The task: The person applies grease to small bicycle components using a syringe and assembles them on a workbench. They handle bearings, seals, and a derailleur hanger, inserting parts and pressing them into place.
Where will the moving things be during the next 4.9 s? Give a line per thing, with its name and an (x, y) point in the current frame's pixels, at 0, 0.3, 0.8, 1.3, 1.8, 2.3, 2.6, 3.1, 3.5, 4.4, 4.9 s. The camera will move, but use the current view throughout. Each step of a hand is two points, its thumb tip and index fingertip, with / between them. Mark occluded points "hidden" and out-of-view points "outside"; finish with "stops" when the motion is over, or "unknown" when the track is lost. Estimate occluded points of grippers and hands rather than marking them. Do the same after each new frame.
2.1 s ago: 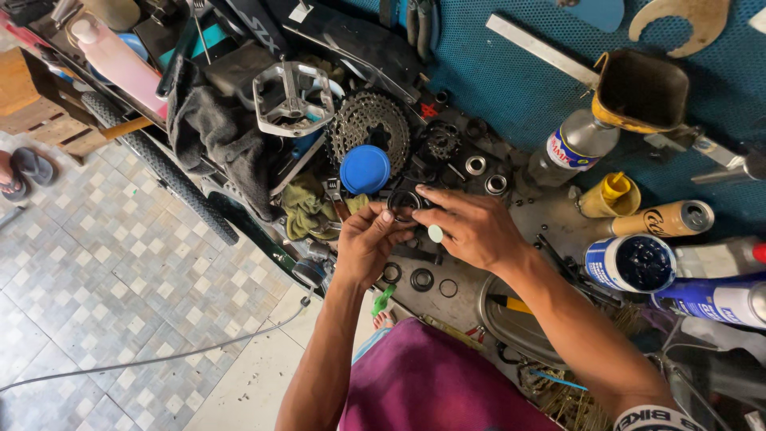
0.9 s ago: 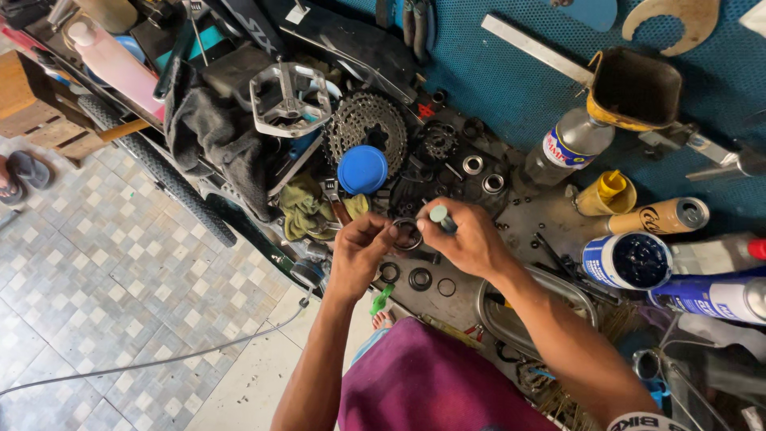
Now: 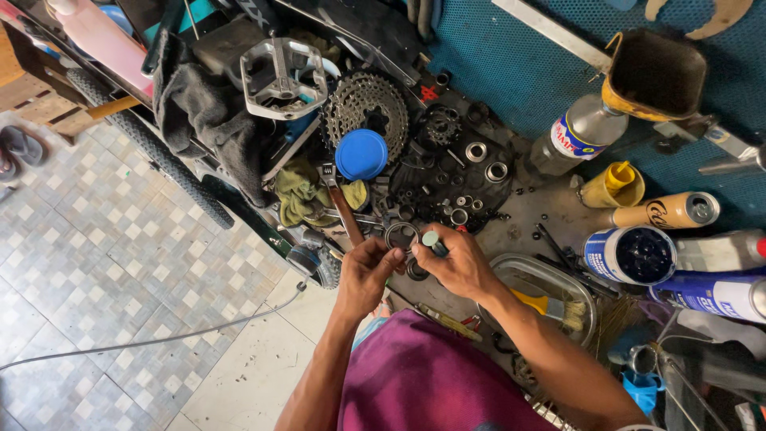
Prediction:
grease syringe with pale green plunger: (436, 244) (442, 236) (435, 212) (403, 205) (399, 200) (422, 198) (403, 239) (496, 203) (492, 230) (507, 234) (483, 249)
large steel bearing ring: (401, 237) (403, 231) (391, 222) (368, 200) (356, 190) (369, 206) (359, 200) (366, 202) (388, 221) (404, 233) (422, 245)
left hand: (399, 252)/(399, 257) (391, 241)/(400, 249) (378, 233)/(385, 230) (345, 221)/(350, 214) (354, 217)/(347, 199) (338, 205)/(362, 200) (338, 216)/(352, 211) (348, 219)/(358, 213) (366, 240)/(374, 232) (386, 255)/(395, 242) (403, 264)/(413, 252)
right hand: (413, 247)/(418, 250) (418, 239)/(421, 244) (410, 216)/(404, 212) (374, 222)/(367, 205) (372, 212)/(372, 202) (388, 206)/(377, 207) (394, 222)/(369, 213) (553, 179)/(486, 171) (625, 175)/(513, 222) (603, 212)/(523, 241) (584, 236)/(507, 255)

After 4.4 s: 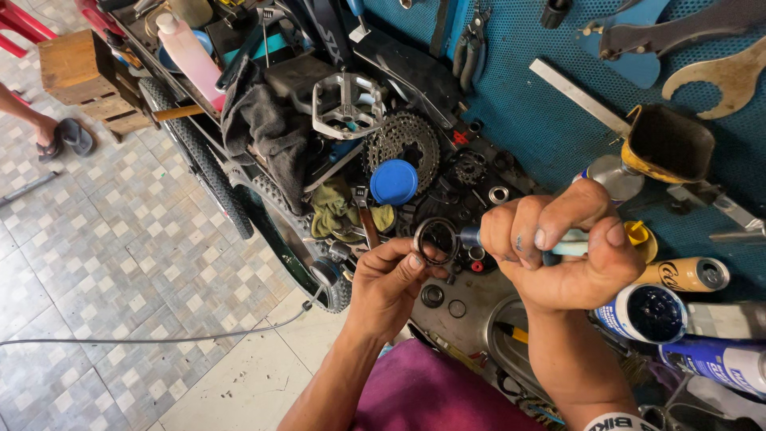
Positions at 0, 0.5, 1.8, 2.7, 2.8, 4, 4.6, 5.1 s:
grease syringe with pale green plunger: (539, 239) (519, 246) (568, 195) (516, 207) (515, 206) (460, 189) (403, 246) (401, 246)
large steel bearing ring: (437, 242) (451, 256) (444, 231) (395, 242) (395, 243) (386, 226) (377, 221) (371, 224)
left hand: (418, 259)/(427, 249) (431, 270)/(442, 261) (417, 240)/(428, 239) (386, 251)/(389, 246) (385, 252)/(389, 247) (378, 230)/(384, 232) (372, 228)/(380, 228) (362, 234)/(368, 230)
right hand: (622, 227)/(552, 248) (607, 239)/(538, 254) (609, 173)/(572, 173) (502, 205)/(509, 196) (500, 205)/(506, 196) (443, 187)/(448, 180) (389, 248)/(383, 232) (380, 248)/(375, 234)

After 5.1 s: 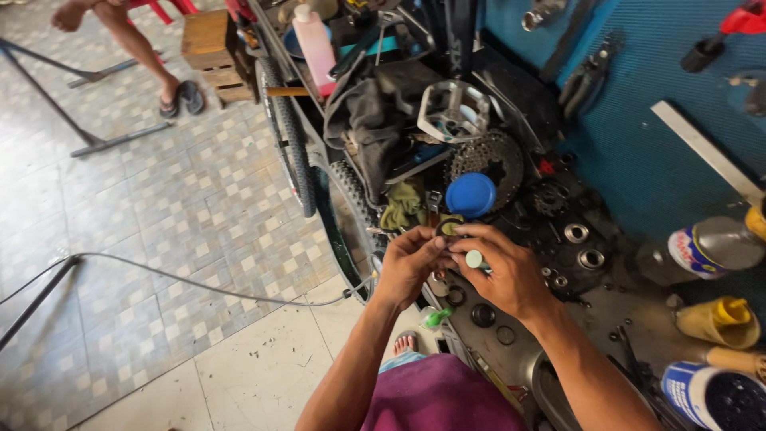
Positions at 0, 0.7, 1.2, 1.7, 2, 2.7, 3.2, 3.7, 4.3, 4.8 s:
grease syringe with pale green plunger: (478, 261) (505, 239) (501, 248) (502, 249) (510, 246) (518, 246) (533, 253) (546, 258) (523, 273) (550, 278)
large steel bearing ring: (450, 232) (457, 246) (457, 245) (463, 232) (477, 235) (475, 234) (488, 239) (505, 247) (491, 244) (519, 278)
left hand: (437, 241)/(442, 238) (446, 248)/(456, 242) (442, 237)/(451, 242) (460, 247)/(456, 253) (472, 247)/(466, 254) (460, 239)/(462, 255) (469, 239)/(478, 258) (480, 248)/(486, 243) (482, 258)/(481, 250) (516, 290)/(524, 274)
right hand: (455, 258)/(454, 242) (476, 240)/(474, 233) (473, 250)/(471, 250) (475, 254)/(472, 250) (487, 253)/(487, 259) (492, 240)/(496, 243) (504, 267)/(496, 216) (506, 278)/(510, 219) (492, 274)/(507, 229) (529, 296)/(513, 263)

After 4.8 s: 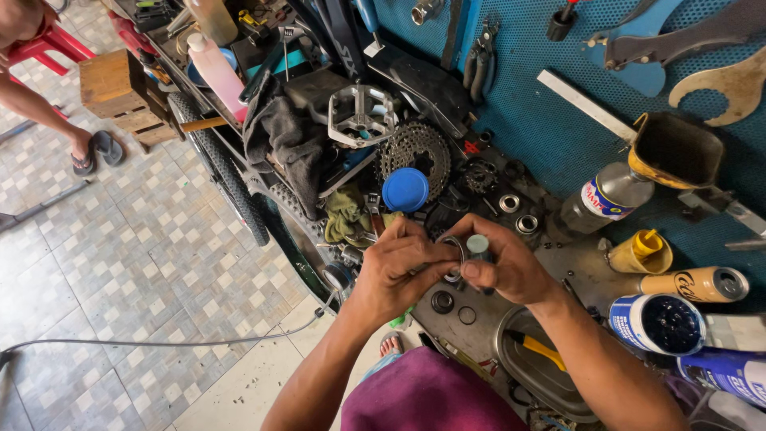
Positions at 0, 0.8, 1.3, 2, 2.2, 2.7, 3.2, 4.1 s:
grease syringe with pale green plunger: (479, 251) (489, 269) (493, 278) (505, 302) (492, 316) (513, 346) (503, 324) (533, 234)
large steel bearing ring: (451, 257) (460, 264) (471, 287) (478, 305) (473, 299) (482, 317) (478, 316) (515, 232)
left hand: (450, 269)/(452, 253) (459, 270)/(459, 263) (466, 290)/(469, 283) (480, 297)/(485, 295) (471, 289)/(479, 291) (485, 312)/(485, 306) (478, 306)/(483, 312) (430, 276)/(431, 266)
right hand: (462, 272)/(446, 244) (457, 285)/(456, 249) (468, 311)/(464, 271) (479, 317)/(482, 298) (481, 317)/(482, 284) (496, 304)/(479, 311) (477, 336)/(490, 304) (508, 245)/(522, 219)

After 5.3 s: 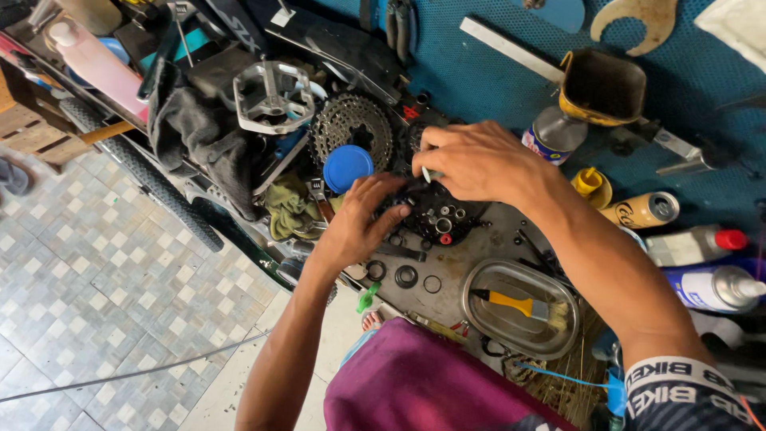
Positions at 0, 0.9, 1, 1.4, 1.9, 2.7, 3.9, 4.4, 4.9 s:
grease syringe with pale green plunger: (433, 171) (564, 252) (552, 259) (519, 266) (513, 266) (496, 272) (567, 283) (541, 276) (534, 273)
black linkage bracket with bearings: (399, 198) (395, 221) (396, 222) (398, 226) (403, 226) (400, 228) (416, 252) (420, 248) (427, 251)
left hand: (409, 211)/(401, 182) (424, 281)/(413, 259) (424, 284)/(413, 262) (424, 279)/(412, 259) (425, 278)/(416, 257) (427, 282)/(415, 261) (435, 313)/(423, 287) (436, 314)/(427, 283) (439, 318)/(433, 289)
right hand: (444, 176)/(423, 171) (753, 234)/(612, 261) (730, 238)/(593, 274) (633, 266)/(554, 293) (615, 273)/(550, 293) (604, 283)/(547, 304) (726, 348)/(654, 328) (659, 279)/(579, 312) (666, 290)/(575, 313)

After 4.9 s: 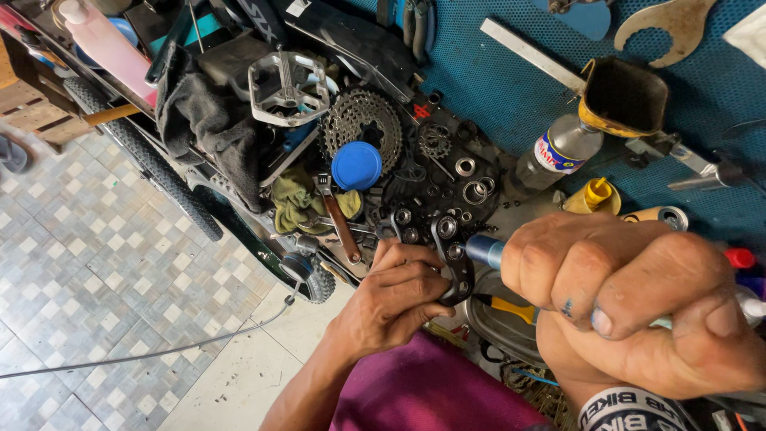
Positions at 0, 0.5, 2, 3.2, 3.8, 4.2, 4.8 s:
grease syringe with pale green plunger: (569, 281) (553, 288) (542, 256) (466, 240) (471, 237) (476, 287) (459, 287)
black linkage bracket with bearings: (440, 251) (435, 249) (444, 253) (374, 214) (390, 220) (400, 222) (402, 225)
small red cap: (454, 240) (454, 240) (454, 240) (454, 240) (452, 239) (422, 236) (410, 244)
left hand: (452, 321)/(447, 291) (449, 319)/(442, 288) (451, 329)/(447, 298) (387, 240)/(394, 239) (405, 260)/(401, 263) (415, 270)/(405, 257) (413, 275)/(408, 255)
right hand: (717, 306)/(611, 325) (701, 310)/(600, 328) (693, 262)/(601, 281) (455, 244)/(455, 235) (455, 238)/(455, 232) (438, 260)/(434, 254) (433, 270)/(421, 252)

